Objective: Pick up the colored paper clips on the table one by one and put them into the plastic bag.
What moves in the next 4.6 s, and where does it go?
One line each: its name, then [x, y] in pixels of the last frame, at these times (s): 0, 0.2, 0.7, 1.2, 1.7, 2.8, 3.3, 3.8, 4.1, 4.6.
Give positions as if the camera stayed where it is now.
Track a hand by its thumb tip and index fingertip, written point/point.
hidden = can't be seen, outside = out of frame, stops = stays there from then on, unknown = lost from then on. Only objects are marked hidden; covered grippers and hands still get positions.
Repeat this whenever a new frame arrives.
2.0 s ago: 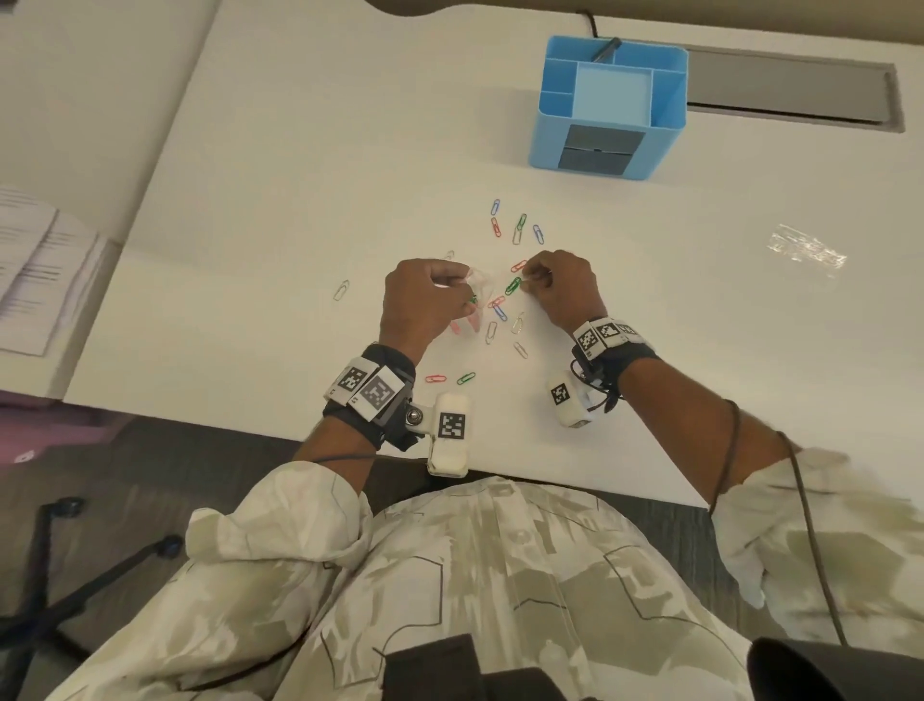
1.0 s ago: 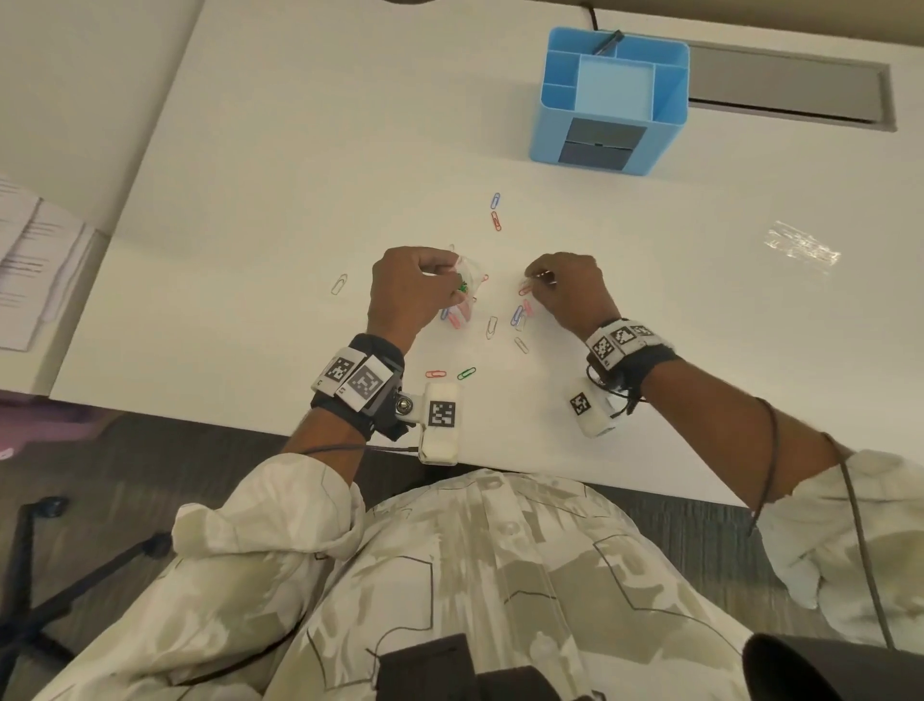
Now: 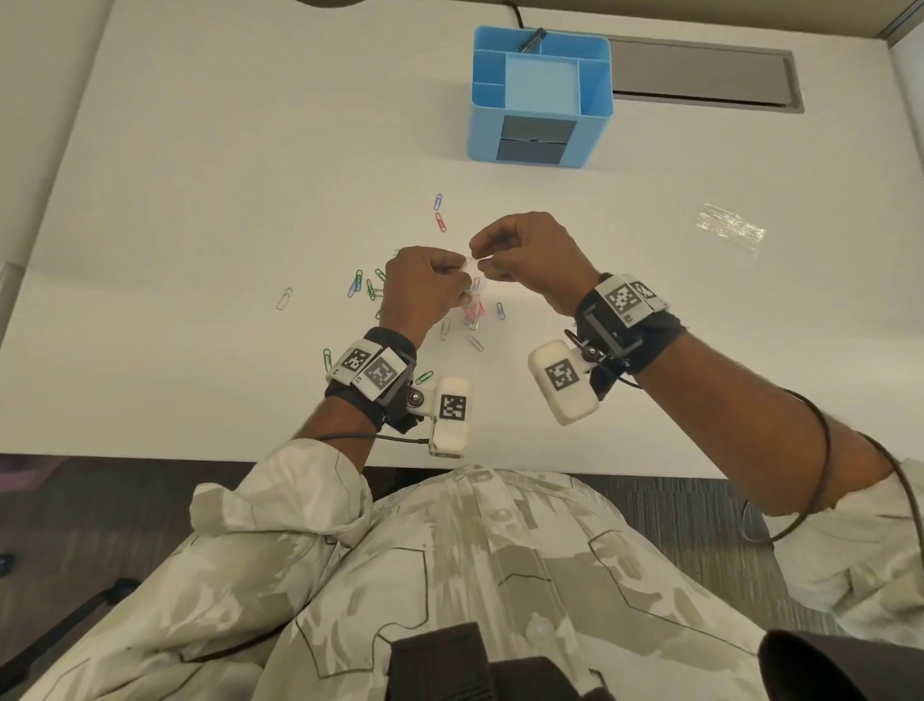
small clear plastic bag: [472, 288] [473, 286] [436, 282] [428, 286] [434, 289] [439, 289] [430, 297] [426, 294] [430, 291] [434, 289]
left hand: [461, 282]/[461, 262] [457, 281]/[458, 265] [422, 276]/[422, 259] [411, 282]/[412, 264] [420, 286]/[422, 270] [424, 288]/[426, 268] [411, 295]/[414, 273] [410, 291]/[412, 272] [413, 288]/[413, 268] [417, 287]/[419, 267]
right hand: [491, 268]/[477, 252] [500, 253]/[497, 244] [459, 331]/[489, 299] [475, 320]/[471, 314] [480, 277]/[474, 272] [467, 353]/[476, 323] [484, 336]/[476, 325] [489, 328]/[483, 309] [479, 342]/[486, 326] [492, 336]/[480, 332]

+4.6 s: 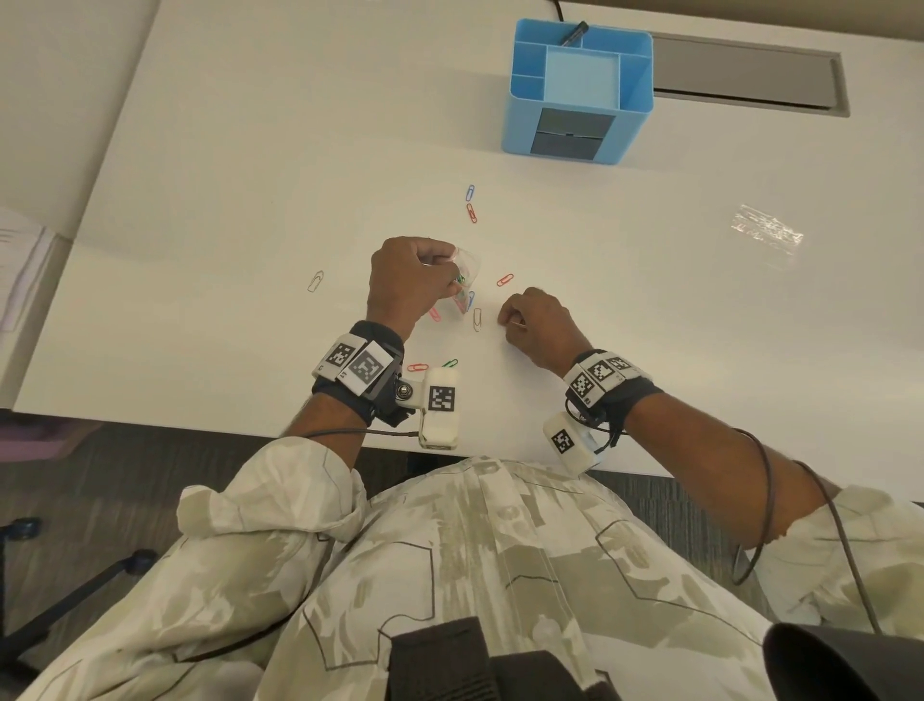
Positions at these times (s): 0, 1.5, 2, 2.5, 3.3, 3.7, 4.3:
small clear plastic bag: [463, 278] [465, 276] [461, 275] [460, 268] [461, 267] [455, 259] [423, 240]
left hand: [447, 274]/[450, 255] [448, 274]/[451, 254] [444, 272]/[446, 254] [444, 266]/[450, 248] [448, 254]/[454, 236] [443, 252]/[447, 236] [408, 231]/[409, 216]
right hand: [517, 328]/[505, 324] [512, 334]/[506, 324] [510, 288]/[505, 273] [508, 290]/[506, 289] [481, 238]/[467, 232] [497, 201]/[492, 181] [493, 220]/[484, 224]

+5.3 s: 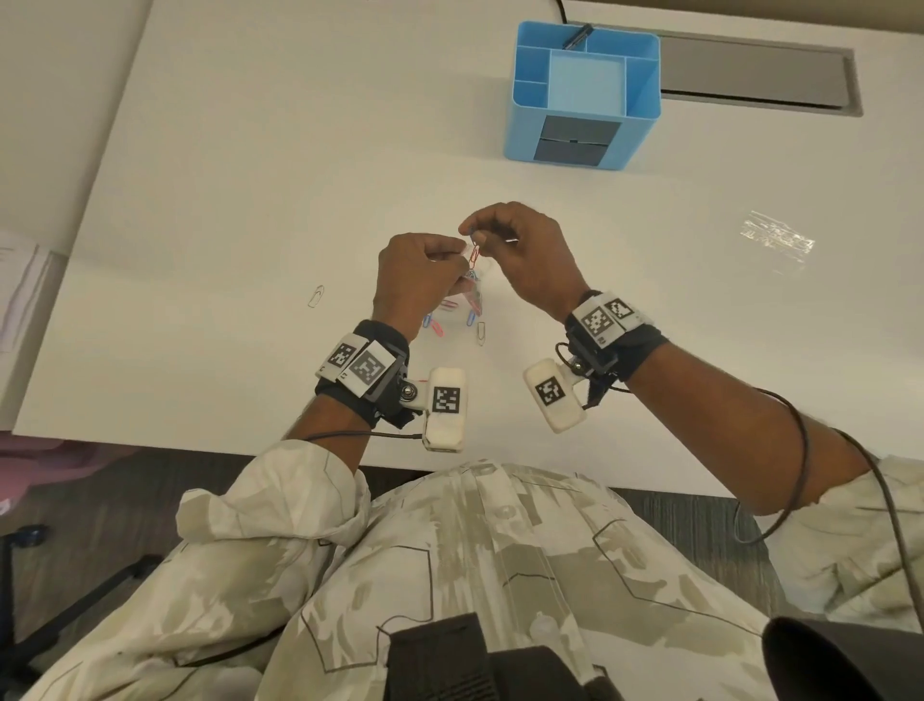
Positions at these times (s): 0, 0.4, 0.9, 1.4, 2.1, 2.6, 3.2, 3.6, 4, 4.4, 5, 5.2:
small clear plastic bag: [471, 279] [475, 285] [419, 286] [288, 329] [226, 348] [247, 349] [305, 326] [358, 329] [378, 327] [372, 327] [384, 322] [391, 320]
left hand: [458, 264]/[461, 250] [456, 273]/[460, 257] [397, 275]/[403, 262] [267, 321]/[268, 307] [198, 340]/[199, 327] [223, 338]/[225, 325] [282, 310]/[286, 297] [338, 314]/[344, 301] [357, 314]/[363, 299] [350, 314]/[357, 299] [365, 307]/[371, 292] [376, 304]/[379, 289]
right hand: [483, 235]/[469, 233] [499, 251]/[478, 247] [462, 363]/[470, 338] [406, 376]/[401, 362] [338, 327]/[326, 330] [413, 290]/[411, 274] [449, 317]/[446, 314] [464, 309]/[461, 308] [443, 331]/[445, 315] [453, 324]/[446, 316] [431, 285]/[423, 274] [409, 297]/[400, 285]

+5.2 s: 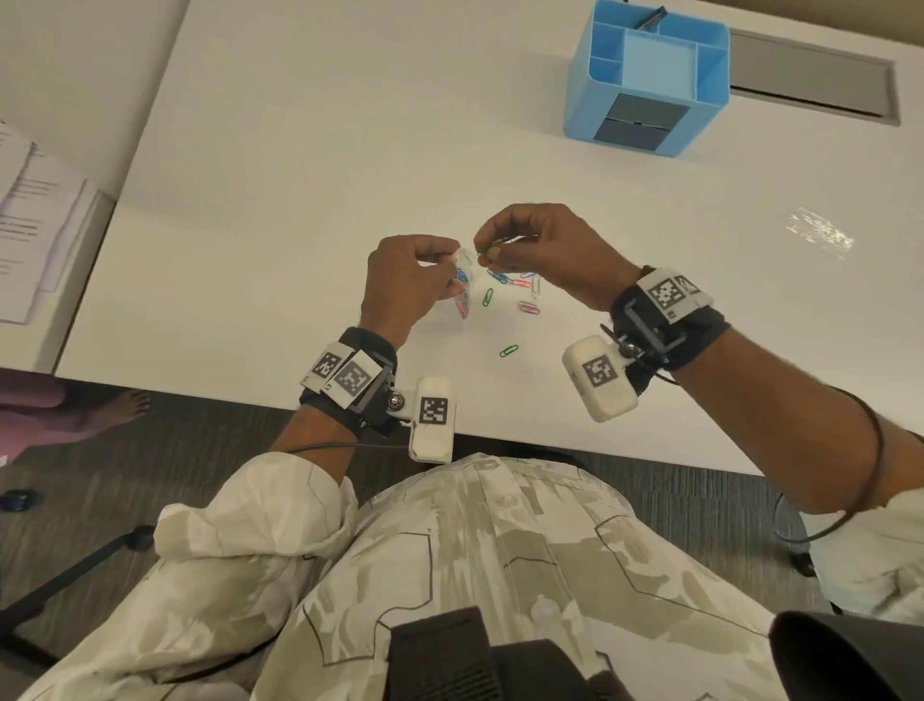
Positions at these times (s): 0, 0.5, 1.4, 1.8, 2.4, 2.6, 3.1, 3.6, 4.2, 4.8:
small clear plastic bag: [462, 282] [471, 278] [438, 269] [436, 273] [449, 273] [457, 276] [466, 271] [455, 268] [451, 270] [466, 276]
green paper clip: [508, 350] [508, 350] [521, 309] [526, 291] hidden hidden hidden hidden hidden hidden
left hand: [449, 265]/[452, 250] [458, 259]/[462, 245] [420, 252]/[426, 239] [419, 258]/[424, 241] [429, 259]/[434, 244] [440, 260]/[444, 245] [451, 256]/[457, 241] [435, 257]/[444, 240] [431, 257]/[439, 241] [451, 261]/[458, 246]
right hand: [495, 256]/[484, 244] [497, 257]/[491, 228] [518, 313]/[519, 306] [517, 304]/[518, 279] [528, 275]/[528, 273] [514, 246]/[516, 243] [503, 253]/[467, 234] [518, 317]/[544, 290] [538, 298]/[532, 291] [494, 249]/[479, 230]

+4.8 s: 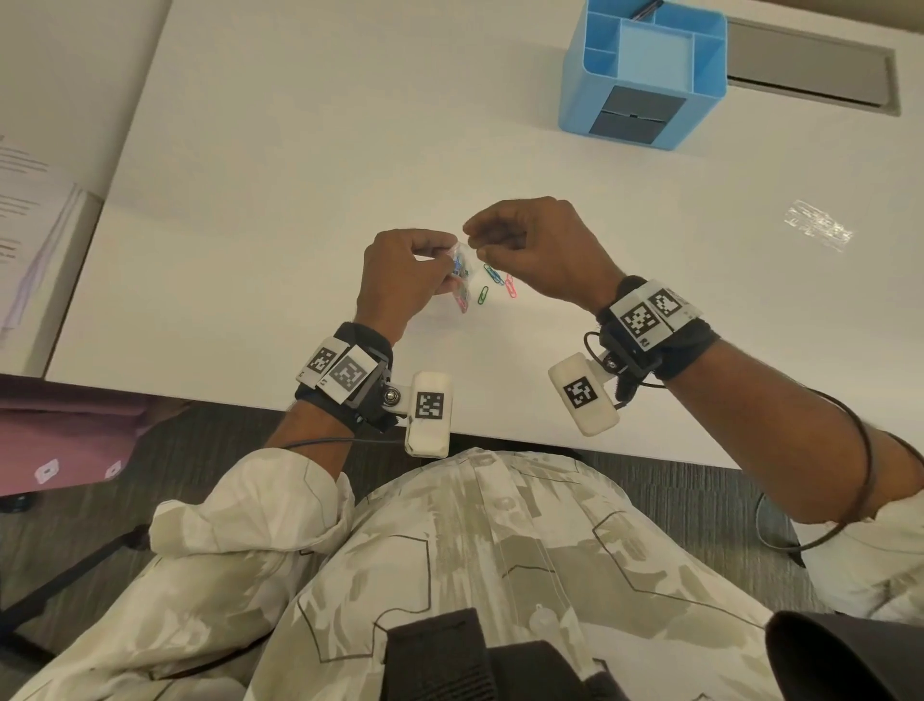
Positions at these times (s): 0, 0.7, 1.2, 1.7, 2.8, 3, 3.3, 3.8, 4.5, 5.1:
small clear plastic bag: [459, 275] [440, 279] [432, 280] [444, 280] [423, 280] [405, 280] [390, 282] [369, 286] [361, 280] [382, 279]
green paper clip: [482, 295] [482, 295] [486, 271] [490, 243] hidden hidden hidden hidden hidden hidden
pink paper clip: [510, 286] [510, 286] [510, 286] [510, 286] [489, 297] [478, 301] hidden hidden hidden hidden
left hand: [444, 260]/[450, 244] [420, 265]/[427, 250] [411, 270]/[418, 251] [424, 265]/[429, 250] [402, 268]/[408, 253] [386, 268]/[393, 252] [372, 270]/[375, 253] [349, 273]/[353, 256] [341, 267]/[343, 251] [363, 262]/[365, 248]
right hand: [486, 248]/[471, 229] [471, 309]/[501, 270] [494, 292]/[493, 280] [504, 254]/[498, 245] [498, 301]/[496, 288] [493, 291]/[490, 281] [483, 276]/[470, 256] [455, 247]/[453, 238] [465, 251]/[456, 235] [395, 254]/[375, 248]

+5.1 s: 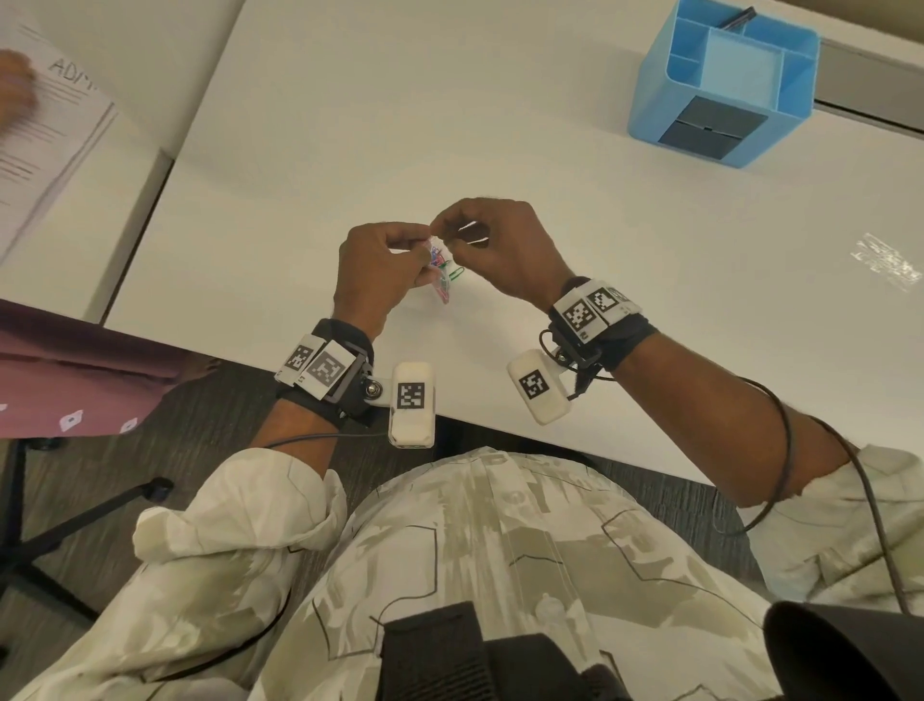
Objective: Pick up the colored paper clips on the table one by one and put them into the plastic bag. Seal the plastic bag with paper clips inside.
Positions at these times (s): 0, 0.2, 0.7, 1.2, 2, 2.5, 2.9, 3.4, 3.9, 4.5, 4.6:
small clear plastic bag: [440, 266] [439, 267] [423, 270] [420, 268] [426, 265] [463, 267] [493, 264] [525, 274] [549, 262] [579, 253] [589, 251]
green paper clip: [455, 273] [455, 273] [455, 273] [455, 273] [467, 249] [477, 229] hidden hidden hidden hidden hidden
left hand: [424, 248]/[428, 233] [423, 251]/[428, 237] [408, 255]/[410, 239] [404, 253]/[406, 236] [409, 249]/[413, 235] [446, 248]/[452, 233] [482, 236]/[488, 224] [511, 241]/[525, 220] [540, 233]/[546, 238] [575, 230]/[580, 220] [577, 227]/[581, 215]
right hand: [459, 243]/[440, 235] [478, 227]/[472, 220] [489, 260]/[486, 248] [484, 270]/[469, 250] [476, 299]/[468, 289] [483, 235]/[486, 220] [520, 253]/[504, 235] [552, 260]/[539, 254] [569, 274]/[572, 260] [624, 257]/[644, 219] [632, 255]/[656, 219]

